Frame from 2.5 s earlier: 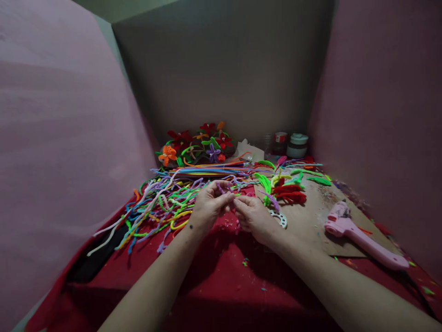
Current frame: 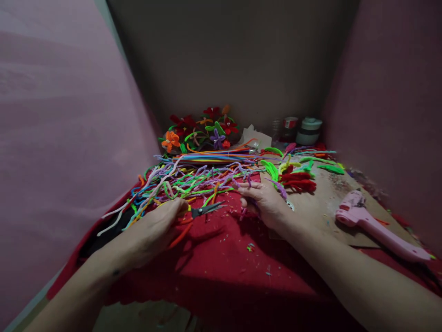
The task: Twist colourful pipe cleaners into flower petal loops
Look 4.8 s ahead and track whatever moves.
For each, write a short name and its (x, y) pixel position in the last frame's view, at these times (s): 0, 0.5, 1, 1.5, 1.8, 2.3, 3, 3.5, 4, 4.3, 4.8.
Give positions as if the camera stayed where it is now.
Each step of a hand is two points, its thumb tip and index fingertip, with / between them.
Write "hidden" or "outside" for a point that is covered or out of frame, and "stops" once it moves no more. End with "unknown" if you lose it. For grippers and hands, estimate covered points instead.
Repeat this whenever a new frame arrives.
purple pipe cleaner: (246, 187) (246, 188) (248, 188) (247, 188) (248, 188) (248, 187) (240, 194) (240, 198) (244, 190) stops
scissors with yellow and orange handles: (193, 214) (206, 200) (211, 201) (212, 203) (214, 203) (210, 201) (218, 192) (209, 186) (210, 208) stops
left hand: (179, 221)/(184, 218) (188, 214)/(201, 203) (198, 218)/(206, 202) (203, 215)/(209, 207) (207, 215)/(210, 213) (193, 221)/(201, 201) (229, 208)/(212, 185) (228, 195)/(213, 177) (198, 219)/(209, 202) (193, 221)/(204, 206) (196, 222)/(207, 207)
right hand: (238, 190)/(238, 191) (235, 193)/(235, 193) (237, 192)/(237, 192) (237, 191)/(237, 191) (237, 192)/(237, 191) (238, 191)/(236, 188) (238, 198)/(231, 203) (233, 201)/(236, 205) (239, 194)/(244, 197) (239, 195)/(245, 199) (241, 197)/(243, 198)

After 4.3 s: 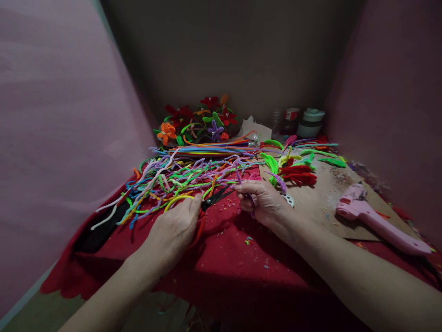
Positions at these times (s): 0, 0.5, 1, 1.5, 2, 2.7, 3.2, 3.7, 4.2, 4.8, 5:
purple pipe cleaner: (240, 184) (241, 184) (241, 183) (243, 180) (242, 180) (244, 183) (238, 180) (226, 178) (231, 173) (223, 178) (223, 179)
scissors with yellow and orange handles: (204, 204) (207, 203) (200, 202) (202, 204) (208, 201) (199, 199) (180, 194) stops
left hand: (188, 215)/(201, 200) (192, 216)/(204, 201) (190, 214)/(200, 200) (191, 217)/(202, 202) (197, 215)/(208, 199) (195, 203)/(195, 199) (240, 183)/(243, 188) (226, 165)/(225, 169) (232, 177)/(235, 175) (230, 171)/(220, 184) (230, 173)/(220, 182)
right hand: (236, 188)/(242, 192) (239, 191)/(241, 192) (236, 190)/(247, 193) (234, 188)/(250, 192) (232, 190)/(248, 193) (238, 183)/(239, 187) (233, 191)/(233, 197) (231, 188)/(226, 192) (235, 183)/(232, 188) (224, 196)/(225, 204) (223, 197)/(225, 207)

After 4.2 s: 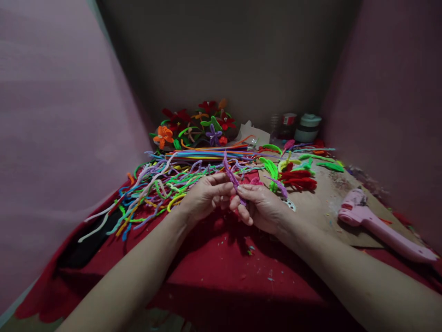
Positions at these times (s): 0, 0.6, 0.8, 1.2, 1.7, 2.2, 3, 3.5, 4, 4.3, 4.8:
purple pipe cleaner: (232, 179) (224, 185) (224, 185) (230, 188) (231, 187) (233, 185) (234, 195) (227, 195) (233, 191) (234, 192) (233, 188)
left hand: (233, 183)/(235, 180) (231, 177)/(221, 190) (230, 178)/(220, 188) (237, 184)/(231, 191) (238, 184)/(231, 195) (235, 188)/(235, 190) (227, 203)/(222, 210) (231, 196)/(226, 203) (232, 197)/(227, 203) (233, 193)/(231, 199) (232, 192)/(228, 197)
right hand: (236, 189)/(233, 194) (225, 203)/(226, 212) (223, 205)/(226, 215) (231, 197)/(225, 202) (232, 196)/(229, 202) (236, 194)/(234, 199) (234, 207)/(237, 219) (235, 200)/(237, 214) (233, 204)/(236, 215) (236, 201)/(237, 215) (231, 198)/(233, 209)

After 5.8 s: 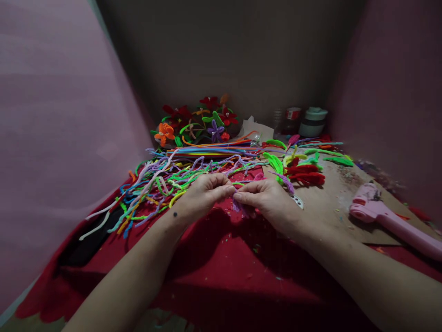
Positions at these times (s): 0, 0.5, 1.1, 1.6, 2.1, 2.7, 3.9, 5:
purple pipe cleaner: (236, 201) (236, 186) (236, 189) (240, 197) (241, 190) (245, 197) (245, 198) (248, 193)
left hand: (237, 189)/(232, 197) (240, 196)/(237, 202) (240, 203)/(238, 203) (238, 197)/(234, 206) (241, 190)/(236, 194) (242, 198)/(241, 203) (246, 197)/(238, 200) (251, 202)/(244, 200)
right hand: (235, 196)/(240, 209) (237, 187)/(240, 195) (238, 187)/(236, 191) (241, 184)/(244, 190) (241, 187)/(247, 194) (243, 192)/(247, 197) (240, 191)/(245, 196) (246, 180)/(250, 186)

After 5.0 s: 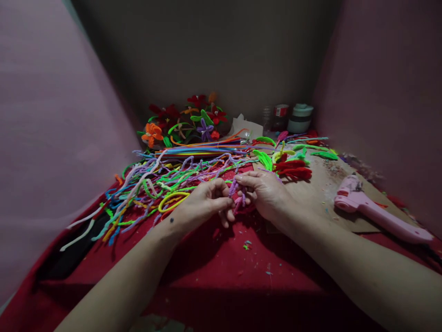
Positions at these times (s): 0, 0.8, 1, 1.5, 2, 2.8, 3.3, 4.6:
purple pipe cleaner: (236, 191) (232, 191) (232, 188) (226, 177) (226, 178) (228, 182) (232, 187) (233, 188)
left hand: (238, 200)/(232, 198) (232, 189)/(232, 198) (235, 189)/(232, 198) (225, 185)/(222, 187) (229, 188)/(225, 187) (231, 193)/(232, 189) (235, 193)/(231, 198) (231, 194)/(229, 198)
right hand: (234, 178)/(238, 184) (232, 179)/(234, 182) (233, 178)/(234, 180) (227, 189)/(232, 193) (231, 183)/(234, 180) (228, 188)/(229, 194) (230, 178)/(234, 187) (229, 181)/(232, 187)

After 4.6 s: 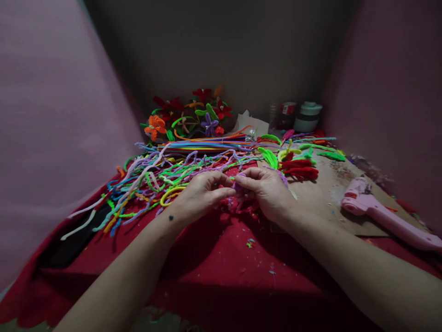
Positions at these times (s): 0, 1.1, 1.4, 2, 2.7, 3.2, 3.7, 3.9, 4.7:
purple pipe cleaner: (239, 184) (233, 184) (231, 201) (230, 198) (225, 200) (228, 191) (229, 181) (228, 179) (233, 183)
left hand: (236, 191)/(234, 194) (234, 183)/(234, 176) (231, 187)/(228, 192) (232, 185)/(226, 191) (230, 192)/(228, 200) (232, 183)/(229, 187) (226, 171)/(222, 184) (224, 168)/(225, 177) (230, 171)/(228, 178)
right hand: (235, 177)/(238, 184) (230, 188)/(234, 198) (225, 197)/(230, 205) (227, 199)/(230, 207) (220, 202)/(228, 210) (224, 193)/(230, 203) (224, 188)/(233, 198) (226, 185)/(233, 195) (227, 186)/(227, 191)

